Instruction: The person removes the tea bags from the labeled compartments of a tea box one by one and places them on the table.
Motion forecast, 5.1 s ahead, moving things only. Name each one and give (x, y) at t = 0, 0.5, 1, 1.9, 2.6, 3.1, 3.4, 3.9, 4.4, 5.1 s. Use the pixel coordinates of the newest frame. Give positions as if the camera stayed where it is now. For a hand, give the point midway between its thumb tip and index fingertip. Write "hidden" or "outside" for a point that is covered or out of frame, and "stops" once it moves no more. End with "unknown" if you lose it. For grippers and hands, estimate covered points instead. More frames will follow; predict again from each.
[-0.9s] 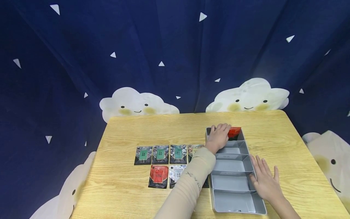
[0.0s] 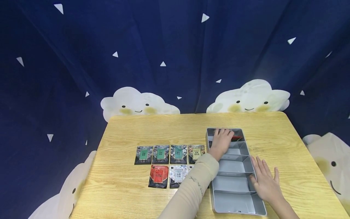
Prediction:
red tea bag: (235, 137) (235, 135) (230, 133) (192, 146) (154, 159) (139, 169) (138, 175) stops
left hand: (232, 136) (233, 132) (226, 130) (188, 142) (150, 158) (136, 165) (136, 167) (139, 167) stops

